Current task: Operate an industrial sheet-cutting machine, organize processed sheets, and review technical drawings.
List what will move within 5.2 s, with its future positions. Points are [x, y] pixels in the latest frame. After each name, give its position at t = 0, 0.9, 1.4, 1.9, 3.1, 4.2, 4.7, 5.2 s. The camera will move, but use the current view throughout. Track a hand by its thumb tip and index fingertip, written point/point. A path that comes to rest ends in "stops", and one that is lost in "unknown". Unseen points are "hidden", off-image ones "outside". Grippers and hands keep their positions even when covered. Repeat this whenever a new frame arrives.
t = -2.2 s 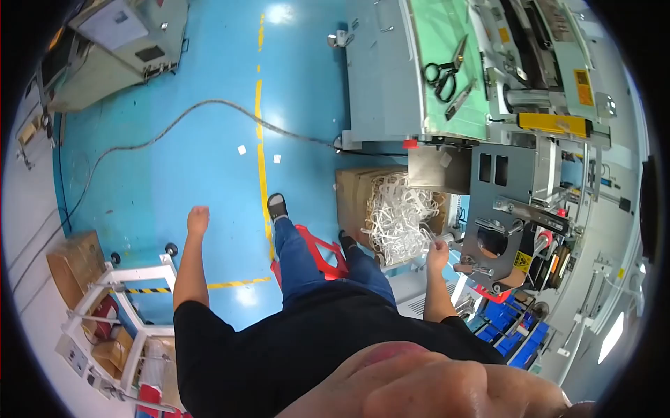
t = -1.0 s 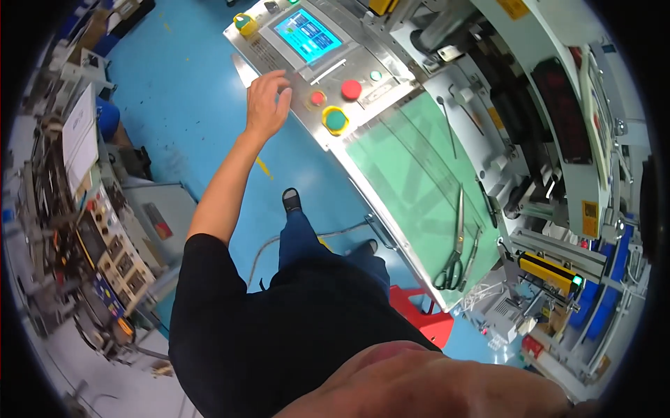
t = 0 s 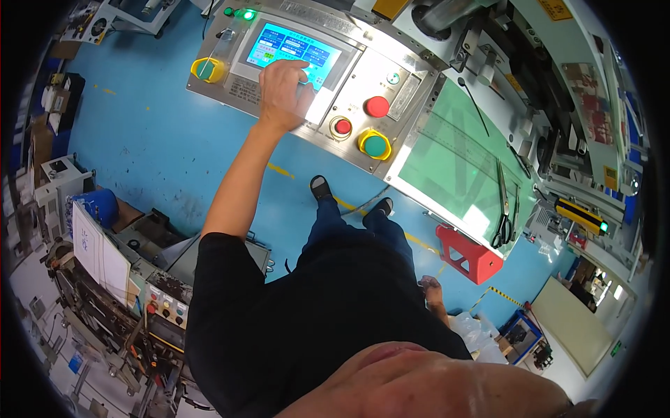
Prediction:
left hand: [309, 86]/[304, 80] [295, 106]/[288, 105] [422, 321]/[431, 321] [453, 365]/[442, 360] [499, 336]/[499, 333] [527, 257]/[523, 254] [552, 252]/[551, 249] [502, 247]/[499, 246]
right hand: [423, 280]/[422, 278] [411, 288]/[411, 285] [405, 293]/[404, 291] [402, 320]/[400, 318] [455, 336]/[453, 334] [529, 283]/[527, 282] [545, 242]/[543, 240] [539, 256]/[536, 254]

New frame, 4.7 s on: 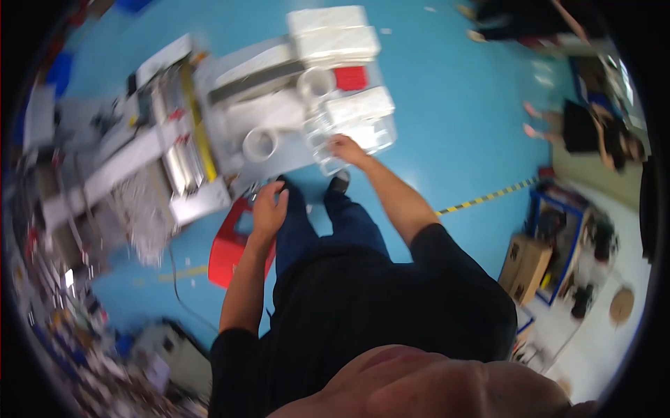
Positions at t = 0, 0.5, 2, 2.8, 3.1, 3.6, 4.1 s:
red plastic stool: [234, 247] [234, 247] [330, 210] [326, 203] stops
left hand: [284, 192]/[280, 185] [246, 241]/[246, 239] [292, 271]/[289, 271] [270, 167]/[264, 161] [268, 130]/[253, 121] stops
right hand: [326, 149]/[324, 146] [324, 190]/[324, 188] [363, 181]/[359, 177] [299, 122]/[299, 115] [287, 113]/[290, 110] [285, 108]/[287, 108] [283, 108]/[286, 108]

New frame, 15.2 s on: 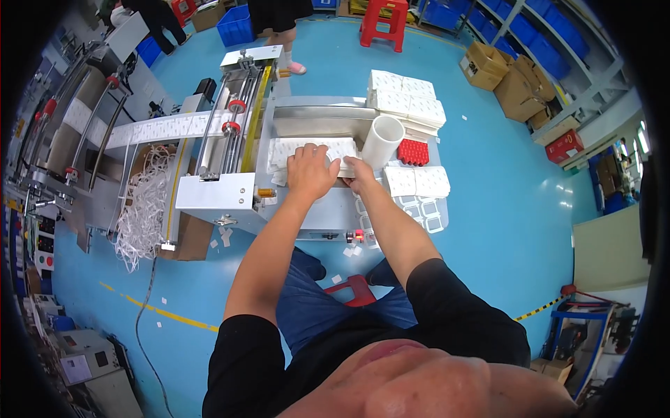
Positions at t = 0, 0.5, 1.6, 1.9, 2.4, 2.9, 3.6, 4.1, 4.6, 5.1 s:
bundle of yellow and black sheets: hidden [554, 145] [554, 145] [554, 145] [527, 209] [516, 262] [434, 283] [412, 269] [474, 253] [508, 266]
cream board with outline drawing: hidden hidden hidden hidden [469, 223] [447, 281] [392, 275] [381, 258] [405, 262] [393, 249]
left hand: [335, 163]/[325, 149] [332, 162]/[322, 149] [412, 152]/[404, 152] [484, 157]/[471, 166] [495, 186]/[489, 177] [462, 236]/[464, 226] [398, 264]/[422, 266] [375, 256]/[405, 256] [368, 253]/[398, 250] [351, 255]/[386, 245]
right hand: [345, 157]/[347, 157] [409, 132]/[401, 128] [528, 204]/[518, 199] [545, 196]/[525, 187] [539, 197]/[527, 189] [528, 247]/[520, 233] [465, 237]/[466, 230] [453, 252]/[455, 246] [503, 242]/[494, 233] [507, 251]/[499, 244]

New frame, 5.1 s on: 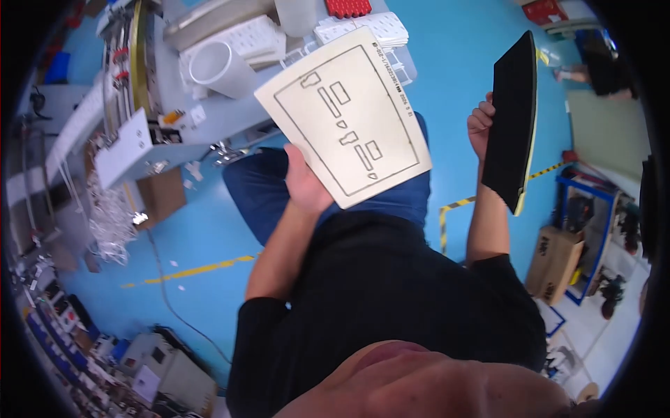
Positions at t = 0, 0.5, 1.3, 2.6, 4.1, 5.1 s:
bundle of yellow and black sheets: [511, 123] [514, 127] [516, 133] [505, 138] [495, 130] [395, 117]
cream board with outline drawing: [343, 118] [344, 116] [346, 111] hidden [341, 110] [314, 130]
right hand: [504, 105]/[491, 95] [500, 106]/[483, 93] [499, 106]/[482, 93] [491, 107]/[474, 94] [481, 106]/[465, 91] [437, 56]/[422, 49]

